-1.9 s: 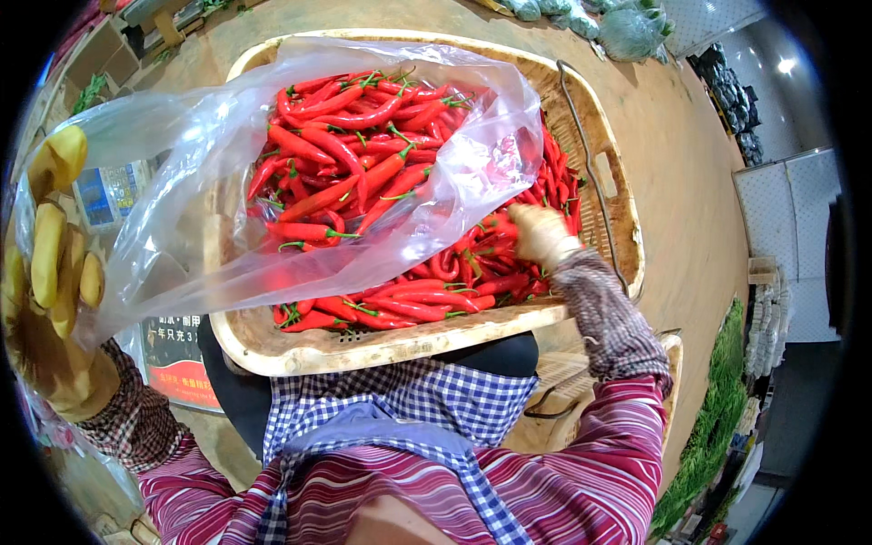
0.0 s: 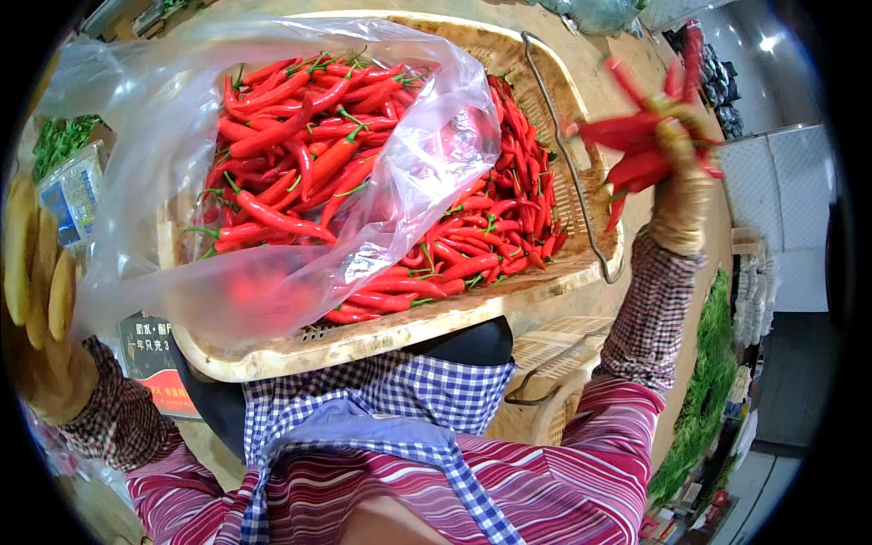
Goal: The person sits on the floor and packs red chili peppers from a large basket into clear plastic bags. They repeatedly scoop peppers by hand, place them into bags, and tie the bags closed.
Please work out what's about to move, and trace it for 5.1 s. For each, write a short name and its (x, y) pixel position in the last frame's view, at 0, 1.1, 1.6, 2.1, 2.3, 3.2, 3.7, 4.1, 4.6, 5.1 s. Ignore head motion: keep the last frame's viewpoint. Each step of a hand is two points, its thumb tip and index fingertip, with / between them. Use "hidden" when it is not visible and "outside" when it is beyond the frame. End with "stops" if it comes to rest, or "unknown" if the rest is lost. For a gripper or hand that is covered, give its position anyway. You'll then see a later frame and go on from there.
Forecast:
clear plastic bag of red chilies: (293, 170) hidden hidden (311, 164) (325, 158) (319, 177) (319, 177) (304, 195) (302, 186) (312, 181)
small handful of red chilies: hidden hidden hidden hidden hidden hidden hidden hidden (494, 103) (547, 93)
right hand: (662, 126)/(667, 111) (521, 213)/(520, 195) (514, 188)/(526, 167) (501, 235)/(502, 227) (551, 193)/(553, 194) (190, 269)/(171, 178) (508, 244)/(496, 202) (464, 131)/(513, 93) (482, 124)/(496, 104) (534, 121)/(550, 94)

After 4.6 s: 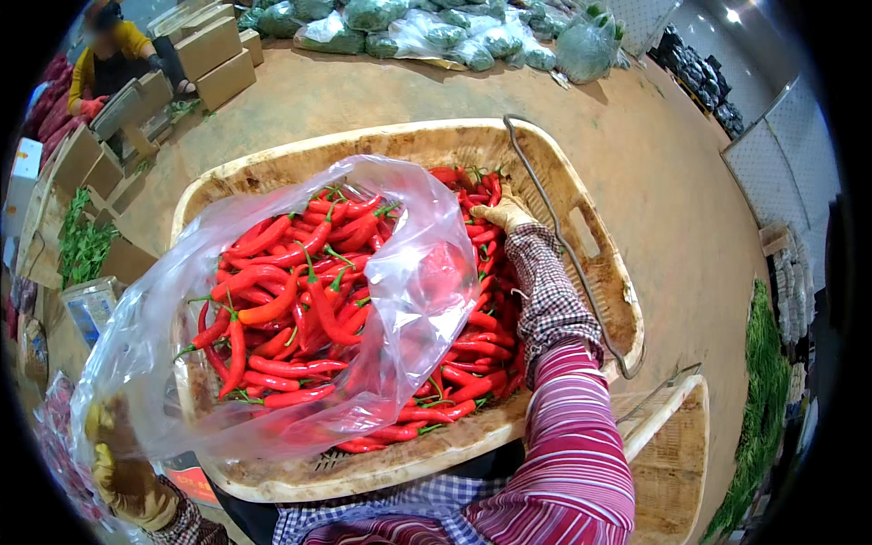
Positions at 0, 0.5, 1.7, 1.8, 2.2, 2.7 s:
clear plastic bag of red chilies: (300, 307) (309, 300) (280, 286) (278, 285) (271, 287) (274, 294)
small handful of red chilies: (484, 188) (525, 171) hidden hidden hidden hidden
handful of red chilies: hidden hidden hidden hidden (483, 291) (517, 272)
left hand: (101, 467)/(91, 407) (88, 415)/(80, 374) unknown
right hand: (474, 214)/(488, 188) (517, 206)/(529, 171) (505, 317)/(458, 242) (503, 318)/(462, 249) (503, 328)/(483, 290) (514, 295)/(510, 257)

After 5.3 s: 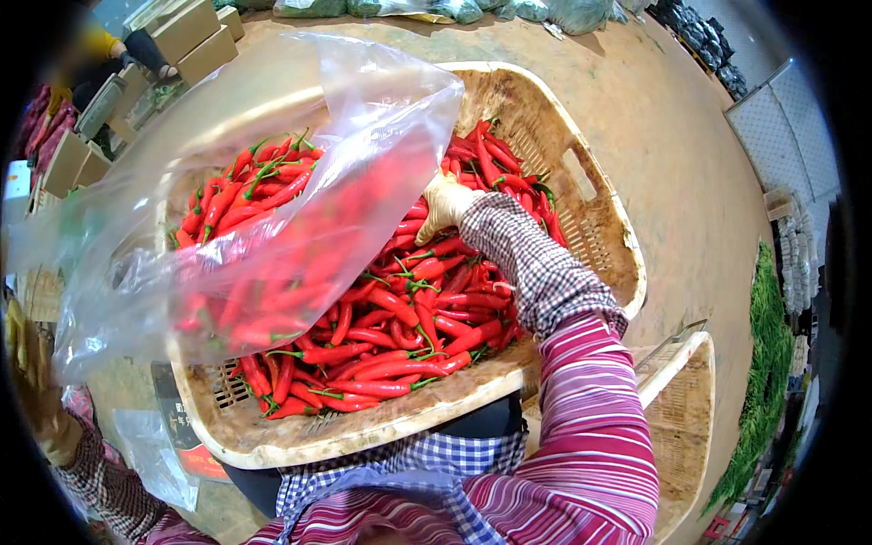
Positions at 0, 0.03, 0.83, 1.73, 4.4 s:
clear plastic bag of red chilies: (279, 211) (277, 210) (121, 306) (258, 235) (210, 252)
right hand: (426, 246)/(398, 179) (426, 245)/(398, 181) (622, 107)/outside (510, 251)/(511, 165) (465, 258)/(450, 230)

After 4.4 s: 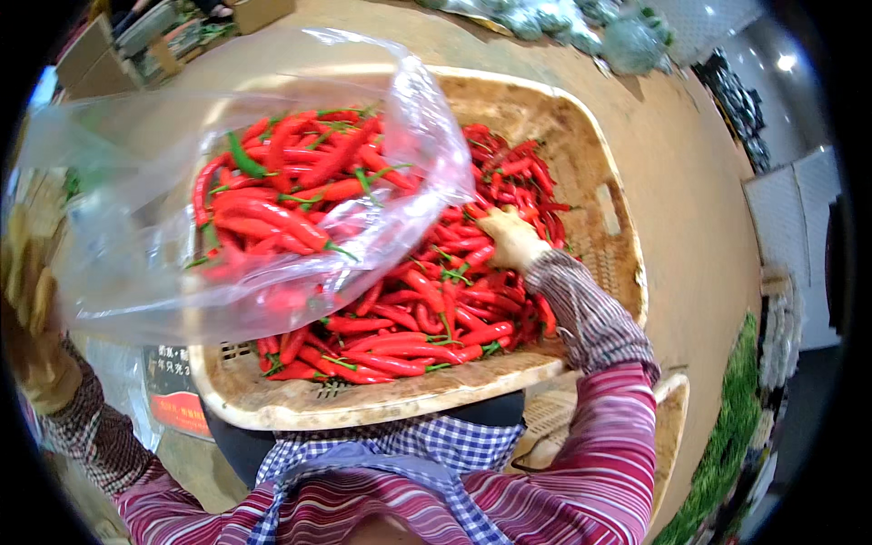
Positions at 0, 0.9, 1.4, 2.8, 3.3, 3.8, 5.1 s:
clear plastic bag of red chilies: (279, 191) (127, 263) (114, 264) (296, 198) (218, 233) (258, 211) (171, 249)
green chili: (244, 157) (260, 141) hidden (521, 178) stops
handful of red chilies: hidden hidden hidden (556, 259) (623, 170) hidden hidden
right hand: (491, 260)/(482, 230) (293, 135)/(233, 68) (273, 158)/(273, 137) (555, 269)/(559, 248) (679, 121)/(693, 78) (473, 260)/(463, 219) (637, 190)/(619, 129)

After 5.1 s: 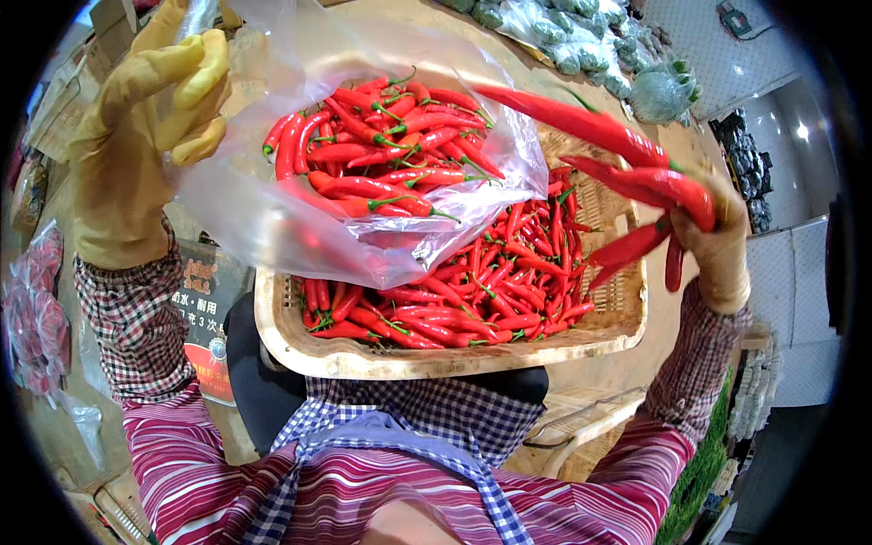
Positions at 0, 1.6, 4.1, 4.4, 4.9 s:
clear plastic bag of red chilies: (375, 157) (402, 164) (104, 357) (125, 349) (144, 327)
left hand: (149, 65)/outside (113, 91)/(199, 22) unknown
right hand: (673, 213)/(670, 174) (542, 319)/(520, 284) (183, 106)/(175, 100) (155, 239)/(134, 200) (217, 396)/(176, 335)

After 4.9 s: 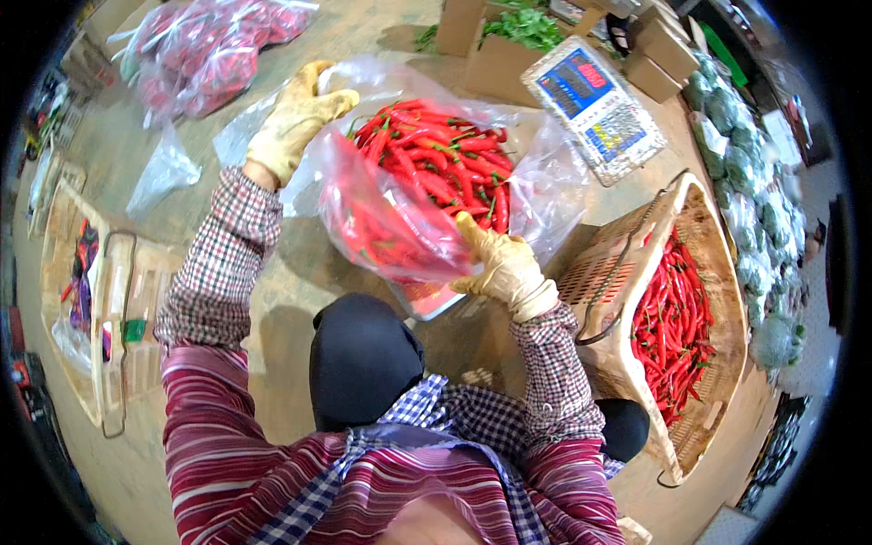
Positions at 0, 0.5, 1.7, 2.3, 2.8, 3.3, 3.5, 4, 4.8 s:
clear plastic bag of red chilies: (429, 184) (434, 182) (454, 211) stops
empty clear plastic bag: (266, 150) (266, 150) (266, 150) (266, 150) (248, 139) (45, 243) (75, 245) (225, 159) (703, 291)
left hand: (349, 101)/(330, 71) (370, 94)/(364, 86) (604, 129)/(603, 113) (275, 184)/(266, 156) (263, 182)/(265, 177) (167, 158)/(173, 148) (164, 159)/(170, 152) (401, 34)/(377, 31) (724, 178)/(721, 181)
right hand: (449, 293)/(461, 221) (541, 206)/(586, 194) (438, 206)/(437, 169) (469, 233)/(473, 177) (408, 239)/(400, 200) (301, 186)/(291, 109) (288, 186)/(285, 140) (457, 58)/(453, 53) (726, 363)/(753, 334)

